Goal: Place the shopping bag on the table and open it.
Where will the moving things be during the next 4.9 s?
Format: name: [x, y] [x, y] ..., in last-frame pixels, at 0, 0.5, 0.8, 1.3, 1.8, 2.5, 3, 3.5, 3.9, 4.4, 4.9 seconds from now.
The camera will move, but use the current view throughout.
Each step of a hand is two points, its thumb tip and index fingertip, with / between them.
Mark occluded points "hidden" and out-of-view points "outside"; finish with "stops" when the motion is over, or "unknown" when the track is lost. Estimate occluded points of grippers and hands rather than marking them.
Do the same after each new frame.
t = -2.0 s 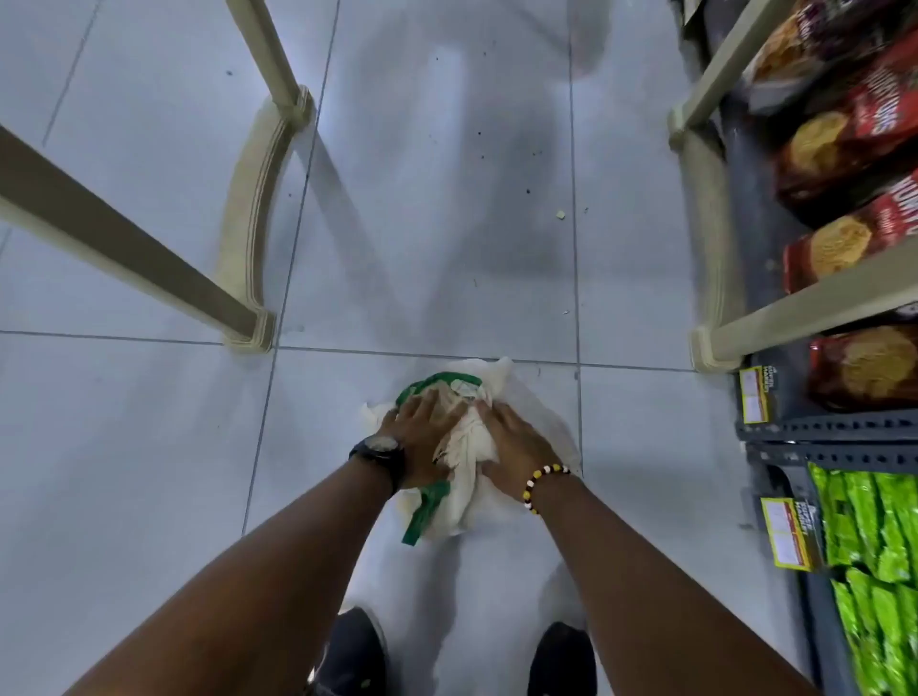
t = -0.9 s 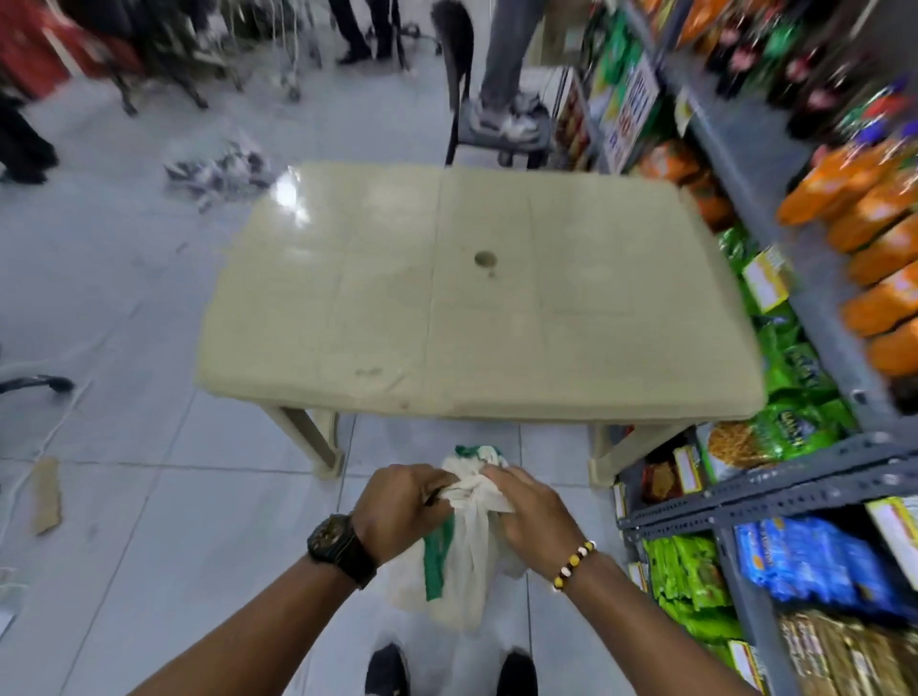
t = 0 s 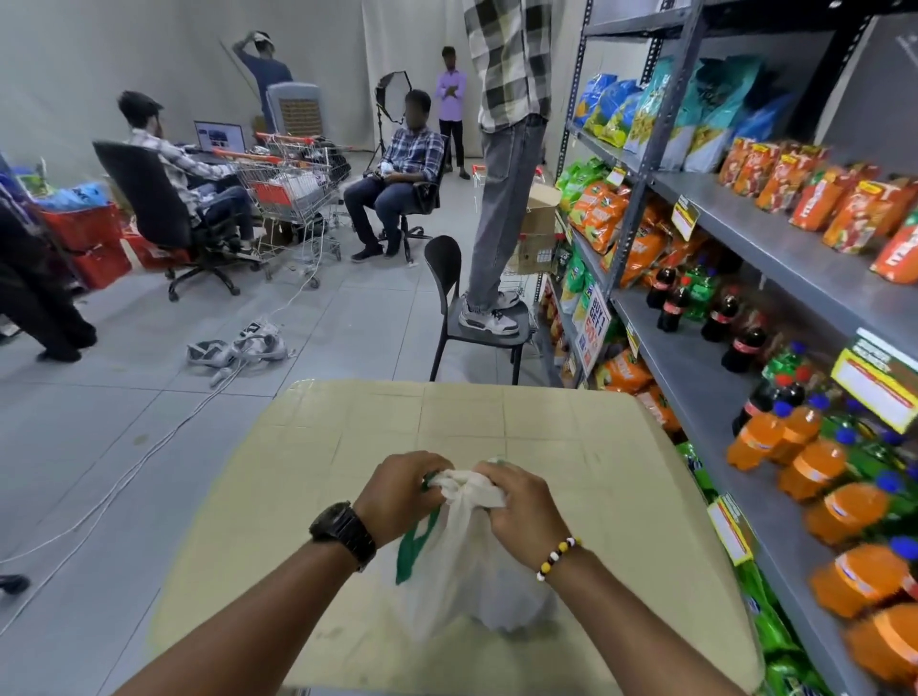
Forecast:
white cloth bag with green handles: [466, 560] [452, 538] [435, 535] [438, 547] [449, 546] [448, 544] [446, 556] [451, 541] [456, 548] [453, 538] [467, 539]
left hand: [444, 490]/[447, 488] [441, 487]/[451, 477] [441, 497]/[453, 480] [446, 463]/[459, 466] [440, 493]/[456, 478] [387, 458]/[393, 457] [449, 496]/[461, 497] [385, 452]/[362, 431] [451, 531]/[436, 494] [337, 550]/[342, 506] [322, 548]/[329, 484]
right hand: [484, 496]/[475, 492] [484, 492]/[471, 471] [459, 516]/[469, 472] [485, 531]/[484, 531] [505, 538]/[502, 515] [549, 548]/[548, 544] [488, 530]/[481, 523] [550, 579]/[528, 581] [520, 528]/[516, 523] [584, 492]/[587, 502] [598, 524]/[568, 468]

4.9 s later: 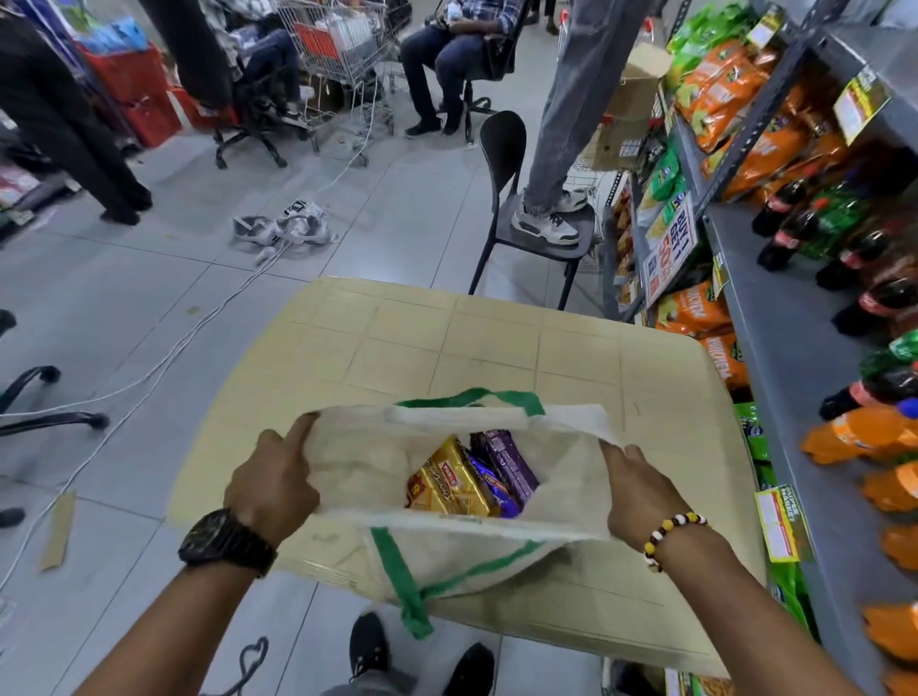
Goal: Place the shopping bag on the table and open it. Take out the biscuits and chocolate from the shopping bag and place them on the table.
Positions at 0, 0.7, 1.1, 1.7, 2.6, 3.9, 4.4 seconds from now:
white cloth bag with green handles: [459, 502] [358, 488] [369, 485] [405, 492] [418, 483] [378, 482] [378, 482]
gold Krack Jack biscuit pack: [452, 485] [452, 485] [452, 485] [452, 485] [452, 485] [399, 497] [370, 407]
left hand: [299, 486]/[314, 417] [211, 461]/[221, 376] [252, 476]/[274, 404] [378, 448]/[382, 448] [412, 427]/[409, 434] [392, 440]/[400, 469] [334, 367]/[360, 390]
right hand: [617, 510]/[596, 437] [500, 505]/[486, 442] [516, 519]/[503, 479] [459, 551]/[478, 548] [462, 523]/[466, 520] [415, 534]/[408, 530] [390, 468]/[403, 434]

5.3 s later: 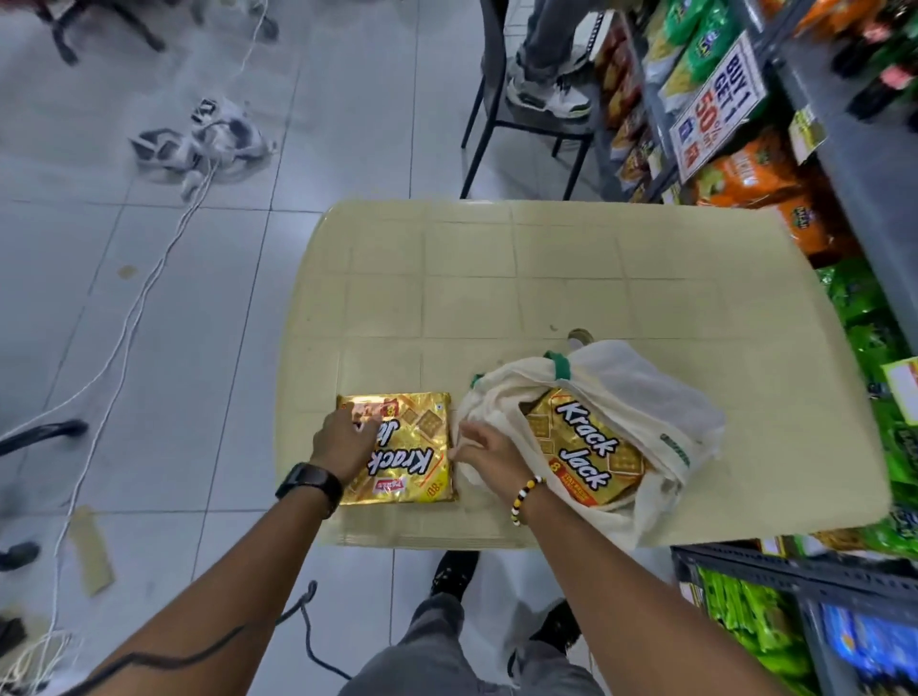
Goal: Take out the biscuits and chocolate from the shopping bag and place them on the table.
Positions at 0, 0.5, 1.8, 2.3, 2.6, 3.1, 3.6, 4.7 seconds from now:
white cloth bag with green handles: [595, 431] [586, 436] [521, 458] [521, 458] [521, 458] [521, 458] [521, 458] [584, 433]
gold Krack Jack biscuit pack: [584, 448] [584, 448] [587, 449] [652, 403] [793, 384] [801, 407] [765, 420] [783, 415]
left hand: [377, 415]/[359, 410] [574, 407]/[587, 396] [579, 382]/[587, 402] [613, 345]/[641, 365] [752, 312]/[769, 335] [823, 343]/[780, 366] [774, 329]/[744, 341] [623, 319]/[628, 326]
right hand: [451, 452]/[456, 427] [666, 463]/[707, 430] [623, 489]/[637, 454] [701, 477]/[731, 427] [896, 424]/[909, 381] [873, 435]/[875, 426] [834, 435]/[827, 437] [779, 386]/[783, 385]

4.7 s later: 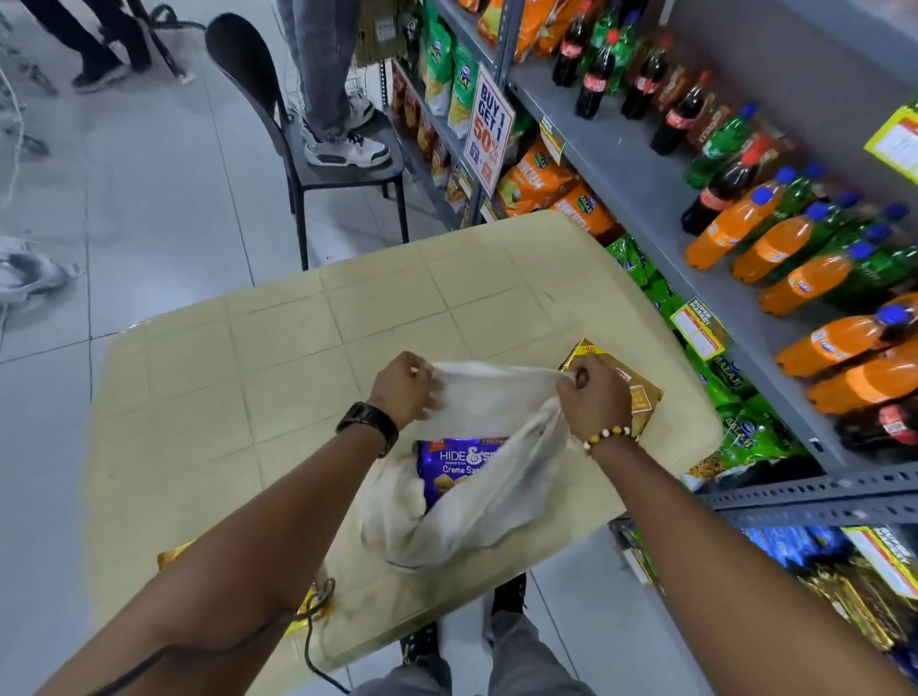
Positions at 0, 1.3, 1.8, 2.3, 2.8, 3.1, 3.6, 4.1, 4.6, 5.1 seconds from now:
white cloth bag with green handles: [466, 466] [477, 467] [448, 453] [448, 453] [448, 453] [448, 453] [440, 461] [460, 461] stops
slim shiny purple biscuit pack: hidden [488, 411] [474, 410] [451, 385] [250, 409] [241, 440] [257, 439] stops
slim dark Hide & Seek pack: hidden hidden hidden hidden [396, 402] [396, 402] [396, 402] [460, 409] [464, 402] [497, 325]
left hand: [423, 368]/[429, 373] [388, 434]/[389, 423] [377, 539]/[355, 505] [379, 523]/[352, 493] [380, 521]/[350, 491] [379, 522]/[349, 492] [382, 530]/[358, 499] [380, 526]/[351, 495] stops
right hand: [569, 383]/[573, 380] [545, 406]/[534, 389] [495, 432]/[499, 399] [468, 408]/[472, 387] [278, 423]/[274, 403] [278, 445]/[268, 434] [450, 396]/[437, 384] [496, 423]/[501, 394] [496, 421]/[492, 389] [509, 340]/[516, 325]

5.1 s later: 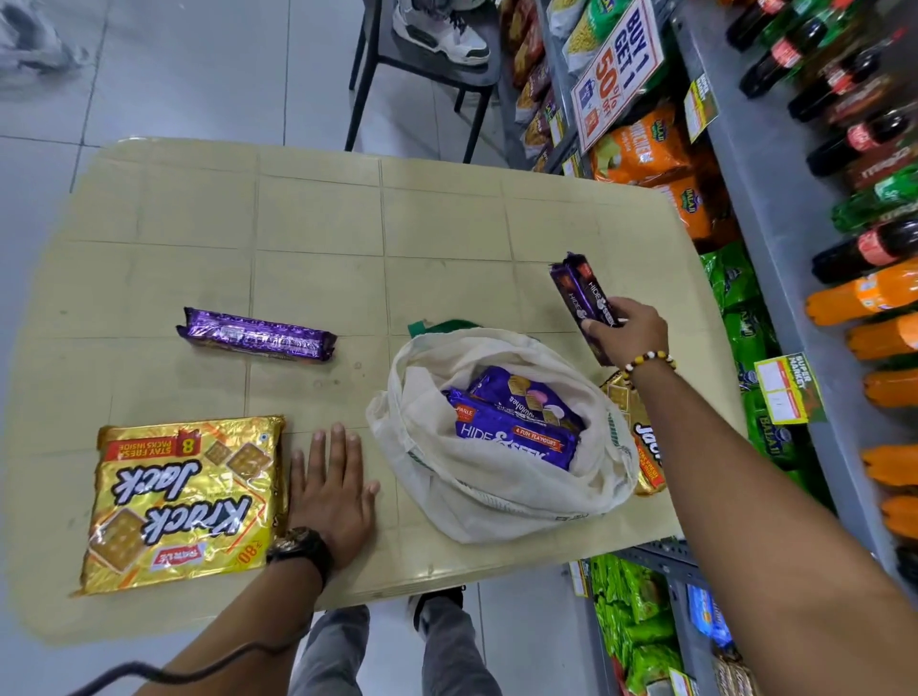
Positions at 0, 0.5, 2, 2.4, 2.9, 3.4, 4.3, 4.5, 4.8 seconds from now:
slim dark Hide & Seek pack: [588, 304] [562, 336] [574, 344] stops
blue Hide & Seek creme sandwiches pack: [511, 429] [511, 429] [506, 428] [452, 281] [329, 271] [305, 275] stops
blue Hide & Seek creme sandwiches pack: [528, 396] [528, 396] [528, 396] [528, 396] [528, 396] [528, 396] [546, 428] [534, 442] [495, 456]
left hand: [368, 480]/[344, 433] [369, 480]/[343, 433] [454, 392]/[465, 388] [372, 251]/[396, 267] [278, 219]/[297, 248] [353, 244]/[340, 237] [501, 395]/[498, 392] [496, 408]/[491, 402] [449, 409]/[448, 398]
right hand: [584, 325]/[595, 310] [576, 349]/[592, 333] [575, 449]/[575, 424] [535, 250]/[518, 246] [378, 243]/[376, 252] [460, 301]/[458, 287] [554, 454]/[567, 445] [545, 453]/[547, 455] [509, 471]/[512, 475]

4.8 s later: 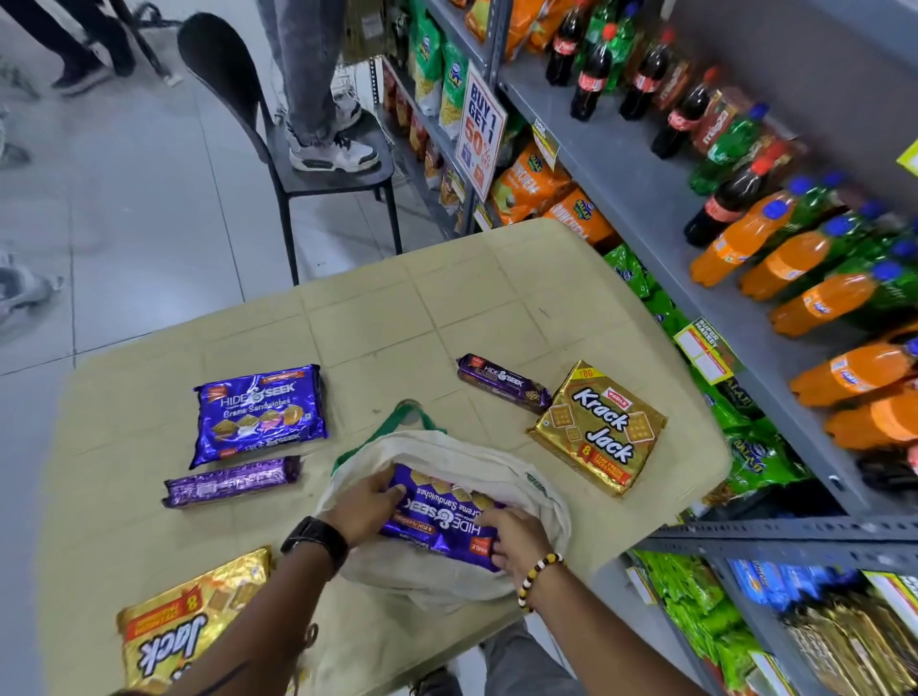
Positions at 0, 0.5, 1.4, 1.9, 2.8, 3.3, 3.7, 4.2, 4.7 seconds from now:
gold Krack Jack biscuit pack: [600, 426] [600, 426] [600, 426] [600, 426] [600, 426] [607, 428] [621, 434] [566, 454] [245, 644]
blue Hide & Seek creme sandwiches pack: [445, 517] [397, 543] [462, 378] [519, 315] [512, 330] stops
left hand: [403, 486]/[404, 475] [348, 527]/[354, 535] [412, 361]/[419, 380] [486, 288]/[489, 312] [518, 402]/[516, 414] [582, 399]/[564, 408] [602, 412]/[569, 428] [528, 449]/[522, 464] [154, 683]/[175, 665]
right hand: [472, 522]/[477, 524] [440, 555]/[438, 552] [507, 388]/[499, 383] [548, 324]/[549, 324] [648, 428]/[646, 418] [651, 434]/[654, 464] [649, 431]/[646, 447] [600, 449]/[599, 448] [290, 626]/[298, 616]

